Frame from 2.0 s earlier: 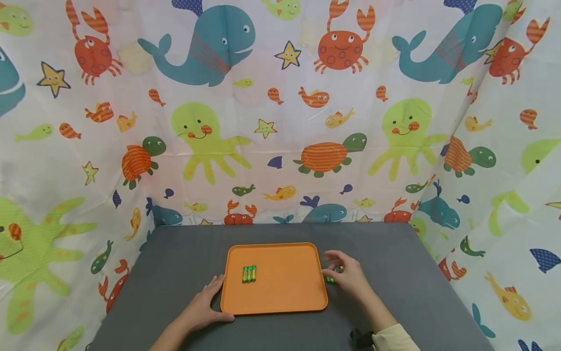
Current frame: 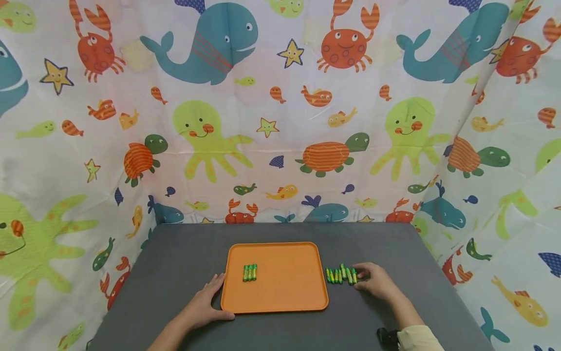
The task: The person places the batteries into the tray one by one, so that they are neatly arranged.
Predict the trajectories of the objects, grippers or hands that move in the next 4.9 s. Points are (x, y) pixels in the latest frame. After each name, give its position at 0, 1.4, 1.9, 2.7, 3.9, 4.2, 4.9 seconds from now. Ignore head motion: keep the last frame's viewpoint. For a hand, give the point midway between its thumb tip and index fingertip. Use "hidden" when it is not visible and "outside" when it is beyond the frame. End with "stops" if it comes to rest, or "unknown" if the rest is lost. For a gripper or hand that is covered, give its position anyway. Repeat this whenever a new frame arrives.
green and yellow battery: (354, 276) (332, 262) (320, 260) (297, 256) (266, 263) (263, 267) (257, 272)
right hand: (354, 275) (332, 262) (321, 260) (298, 256) (268, 262) (264, 265) (259, 270)

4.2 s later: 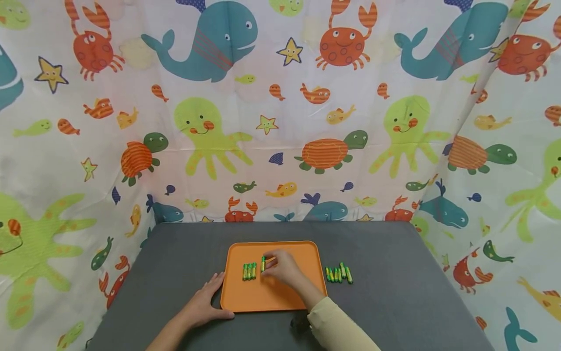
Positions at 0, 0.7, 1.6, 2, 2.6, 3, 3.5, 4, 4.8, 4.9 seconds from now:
right hand: (264, 263) (259, 268) (264, 261) (274, 257) (297, 252) (313, 251) (336, 252) (346, 266) (349, 274) (349, 274)

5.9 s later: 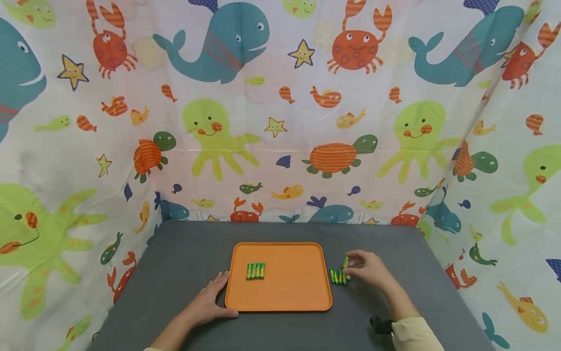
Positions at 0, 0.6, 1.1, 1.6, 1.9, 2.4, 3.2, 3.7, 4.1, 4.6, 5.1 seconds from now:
green and yellow battery: (345, 262) (331, 255) (315, 252) (297, 253) (283, 256) (270, 263) (265, 269) stops
right hand: (345, 262) (332, 255) (316, 252) (297, 252) (284, 256) (271, 263) (266, 268) (275, 262) (289, 255) (308, 254) (340, 263)

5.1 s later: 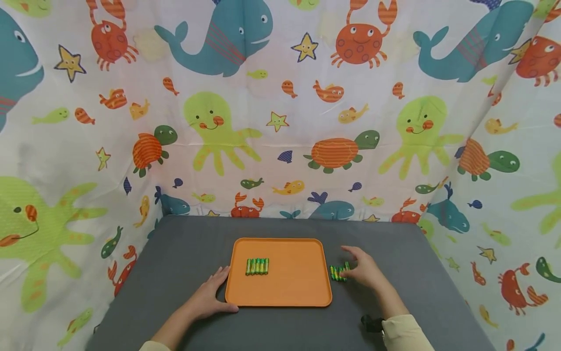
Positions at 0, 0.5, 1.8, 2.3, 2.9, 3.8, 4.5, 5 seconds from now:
green and yellow battery: (347, 266) (347, 266) (342, 264) (325, 259) (309, 254) (281, 263) (271, 265) (271, 267)
right hand: (341, 260) (350, 270) (343, 262) (326, 259) (309, 254) (281, 261) (273, 263) (275, 260)

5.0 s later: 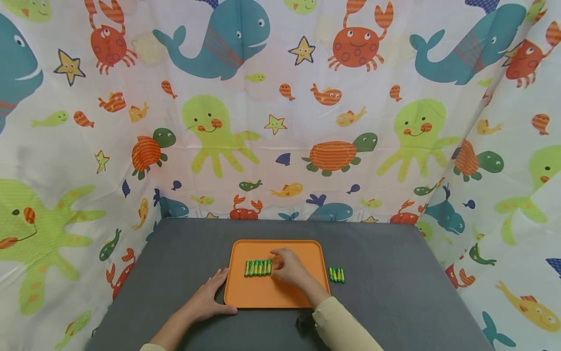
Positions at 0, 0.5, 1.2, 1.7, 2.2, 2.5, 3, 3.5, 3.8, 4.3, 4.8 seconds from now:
green and yellow battery: (342, 276) (342, 276) (342, 276) (342, 276) (342, 276) (342, 276) (343, 276) (340, 270) (334, 265) (317, 260) (295, 259)
right hand: (273, 261) (288, 256) (321, 253) (337, 265) (344, 279) (342, 277) (342, 277) (341, 269) (334, 264) (317, 259) (296, 259)

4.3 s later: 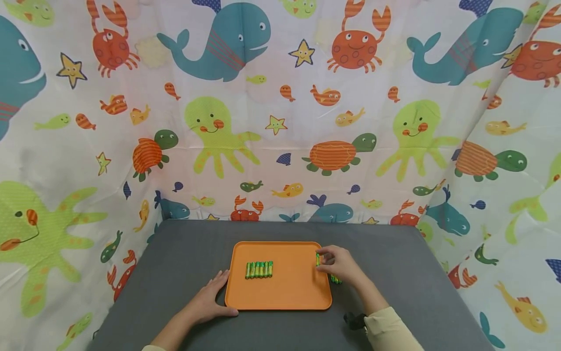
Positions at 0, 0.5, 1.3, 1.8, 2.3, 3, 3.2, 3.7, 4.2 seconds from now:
green and yellow battery: (318, 259) (296, 259) (277, 266) (274, 269) stops
right hand: (318, 259) (297, 259) (278, 265) (275, 268) (286, 260) (312, 256) (321, 257) (343, 272) (344, 277)

